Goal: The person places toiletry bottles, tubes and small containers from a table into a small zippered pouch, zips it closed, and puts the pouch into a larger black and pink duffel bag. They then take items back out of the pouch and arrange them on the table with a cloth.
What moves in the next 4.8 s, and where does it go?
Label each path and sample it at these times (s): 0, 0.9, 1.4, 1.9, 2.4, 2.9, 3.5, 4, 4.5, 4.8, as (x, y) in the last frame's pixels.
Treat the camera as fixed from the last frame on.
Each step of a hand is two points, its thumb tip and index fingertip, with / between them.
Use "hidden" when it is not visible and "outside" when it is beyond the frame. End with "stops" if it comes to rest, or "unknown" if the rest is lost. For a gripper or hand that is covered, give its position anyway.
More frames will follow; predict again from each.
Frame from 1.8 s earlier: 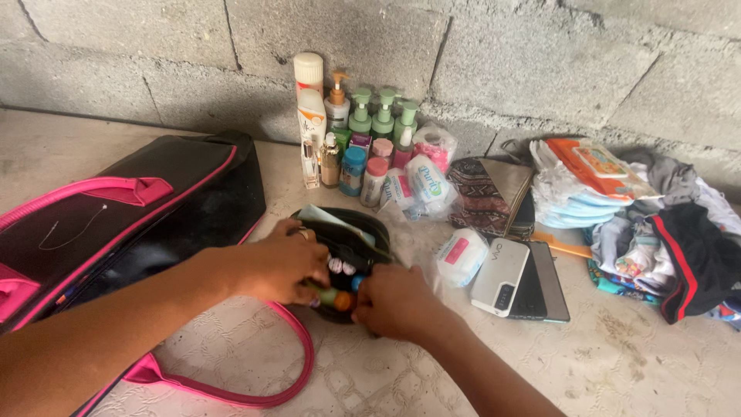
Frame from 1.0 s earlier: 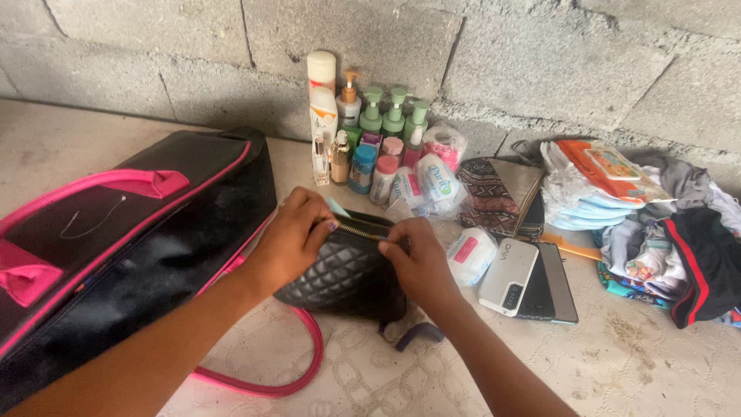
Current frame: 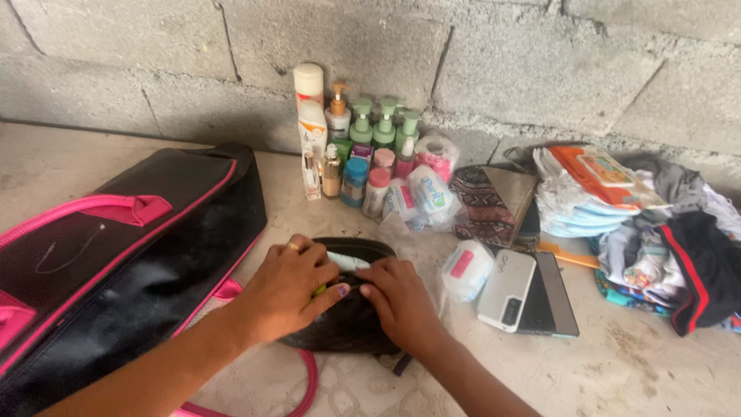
black quilted zippered pouch: (344, 297) (348, 292) (342, 299) (335, 292) (329, 296) (329, 293) (327, 296) (332, 304) (328, 301) (329, 298)
clear plastic bag: (419, 249) (419, 249) (419, 249) (419, 249) (419, 249) (440, 278) (415, 247) stops
left hand: (341, 293)/(329, 283) (328, 295)/(317, 270) (366, 286)/(355, 248) (414, 298)/(408, 281) (407, 306)/(404, 278) (410, 307)/(396, 273) (410, 325)/(403, 290) (400, 317)/(402, 295) stops
right hand: (366, 288)/(360, 273) (415, 273)/(406, 272) (404, 282)/(392, 289) (421, 307)/(412, 292) (404, 300)/(396, 302) (437, 261)/(424, 251) (407, 319)/(392, 304) (397, 308)/(387, 306) (394, 315)/(389, 320) (400, 307)/(399, 317)

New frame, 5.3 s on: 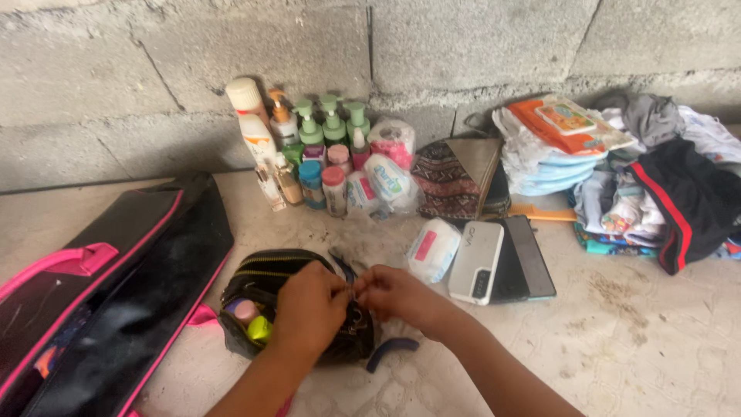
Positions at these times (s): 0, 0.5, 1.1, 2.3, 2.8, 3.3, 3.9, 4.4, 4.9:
black quilted zippered pouch: (294, 306) (295, 301) (294, 298) (287, 307) (278, 311) (261, 298) (286, 296) (289, 302) (290, 302)
left hand: (347, 290)/(345, 289) (284, 249)/(273, 253) (226, 277)/(227, 278) (357, 294)/(349, 298) (336, 292)/(329, 297) (299, 263)/(291, 276) (302, 275)/(292, 282) (298, 312)/(277, 284) (308, 352)/(286, 283)
right hand: (363, 293)/(358, 292) (335, 274)/(351, 268) (355, 258)/(354, 267) (364, 292)/(361, 280) (342, 305)/(347, 286) (305, 288)/(314, 270) (339, 292)/(345, 281) (336, 313)/(322, 287) (322, 283)/(323, 281)

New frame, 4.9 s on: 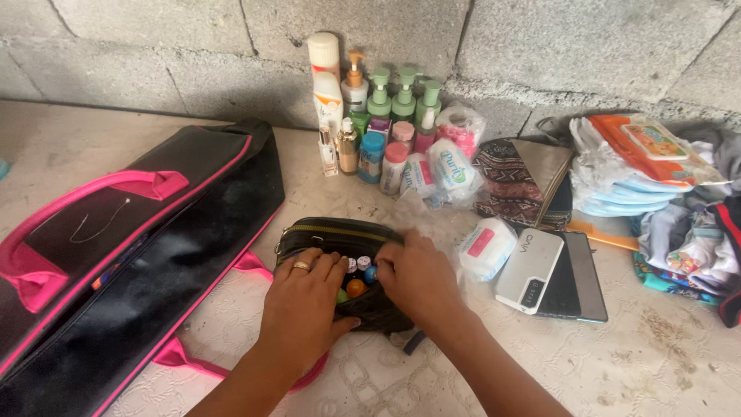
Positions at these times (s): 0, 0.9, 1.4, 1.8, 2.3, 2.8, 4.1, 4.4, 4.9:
black quilted zippered pouch: (345, 273) (330, 274) (345, 285) (345, 293) (346, 288) (347, 282) (356, 281) (352, 285) (345, 285)
small clear bottle with pink cap: (298, 280) (298, 280) (298, 280) (298, 280) (311, 282) (320, 252) stops
left hand: (356, 326)/(346, 253) (370, 330)/(334, 270) (314, 301)/(297, 263) (288, 330)/(283, 303) (317, 285)/(306, 279) (321, 299)/(318, 280) (326, 248)/(323, 244) (326, 272)/(322, 267) (312, 274)/(307, 268)
right hand: (379, 261)/(379, 259) (340, 277)/(349, 268) (354, 256)/(366, 262) (359, 315)/(377, 294) (361, 324)/(379, 294) (371, 274)/(375, 264) (360, 269)/(366, 272) (354, 272)/(345, 267) (333, 276)/(331, 273)

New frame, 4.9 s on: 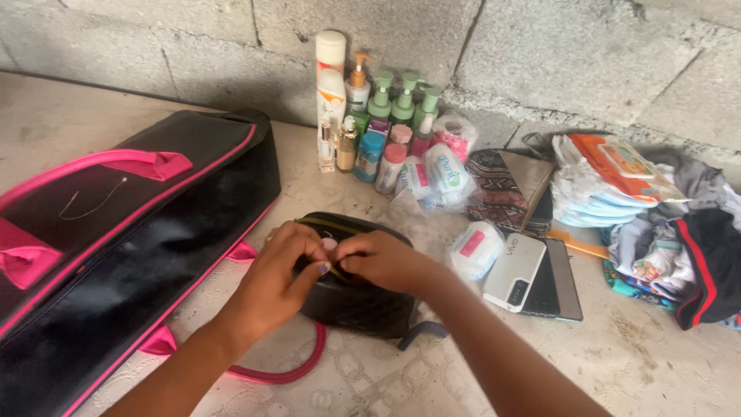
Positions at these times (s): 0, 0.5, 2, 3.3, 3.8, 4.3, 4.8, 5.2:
black quilted zippered pouch: (353, 279) (354, 285) (357, 277) (354, 301) (350, 291) (353, 278) (363, 279) (353, 277)
small lime green bottle: hidden (319, 258) (406, 208) stops
small clear bottle with pink cap: (329, 244) hidden (370, 185) (364, 227) stops
left hand: (323, 267)/(319, 260) (299, 295)/(303, 257) (363, 156)/(355, 154) (314, 303)/(321, 240) (365, 332)/(358, 325) (382, 290)/(377, 274) (418, 271)/(405, 275) (412, 262)/(399, 265)
right hand: (341, 271)/(337, 268) (325, 268)/(333, 248) (386, 257)/(390, 256) (398, 274)/(390, 267) (408, 314)/(397, 307) (417, 273)/(417, 280) (421, 281)/(418, 279) (410, 294)/(413, 269)

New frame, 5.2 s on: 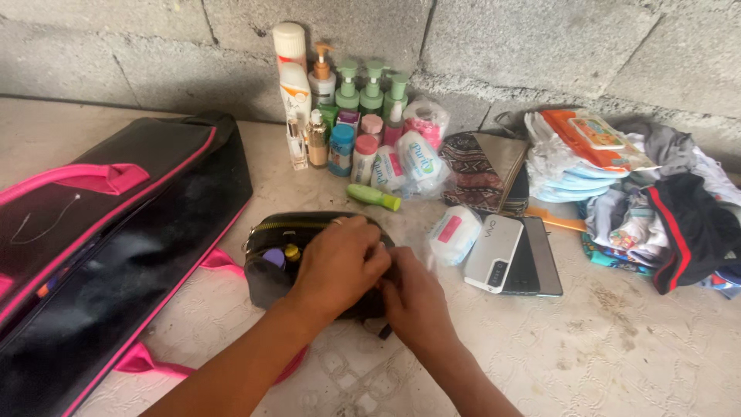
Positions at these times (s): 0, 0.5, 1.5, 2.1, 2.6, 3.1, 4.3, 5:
black quilted zippered pouch: (322, 266) (328, 252) (328, 277) (337, 270) (332, 281) (329, 274) stops
left hand: (380, 247)/(368, 251) (318, 230)/(309, 237) (318, 310)/(296, 307) (308, 262)/(299, 265) (314, 264)/(308, 262) (335, 268)/(326, 266) (376, 275)/(341, 277) (372, 275)/(354, 283)
right hand: (382, 279)/(383, 254) (386, 258)/(386, 241) (366, 285)/(379, 281) (340, 261)/(326, 250) (343, 268)/(319, 265) (382, 271)/(384, 265) (385, 276)/(393, 269) (387, 275)/(409, 296)

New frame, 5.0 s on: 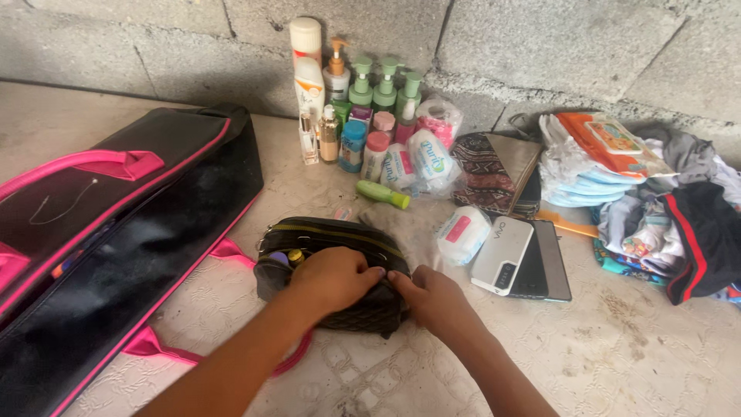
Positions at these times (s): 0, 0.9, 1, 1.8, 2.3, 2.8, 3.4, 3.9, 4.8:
black quilted zippered pouch: (332, 275) (354, 256) (348, 255) (322, 268) (323, 268) stops
left hand: (378, 273)/(361, 281) (311, 253)/(311, 250) (290, 253)/(290, 251) (287, 250)/(278, 251) (299, 273)/(275, 279) (282, 270)/(271, 279) (258, 285)/(287, 262) (288, 273)/(278, 272) (270, 253)/(262, 264)
right hand: (393, 274)/(415, 296) (411, 248)/(423, 262) (416, 244)/(427, 261) (330, 266)/(343, 250) (324, 205)/(334, 209) (319, 232)/(330, 223) (298, 263)/(315, 254) (313, 245)/(316, 234) (322, 240)/(325, 228)

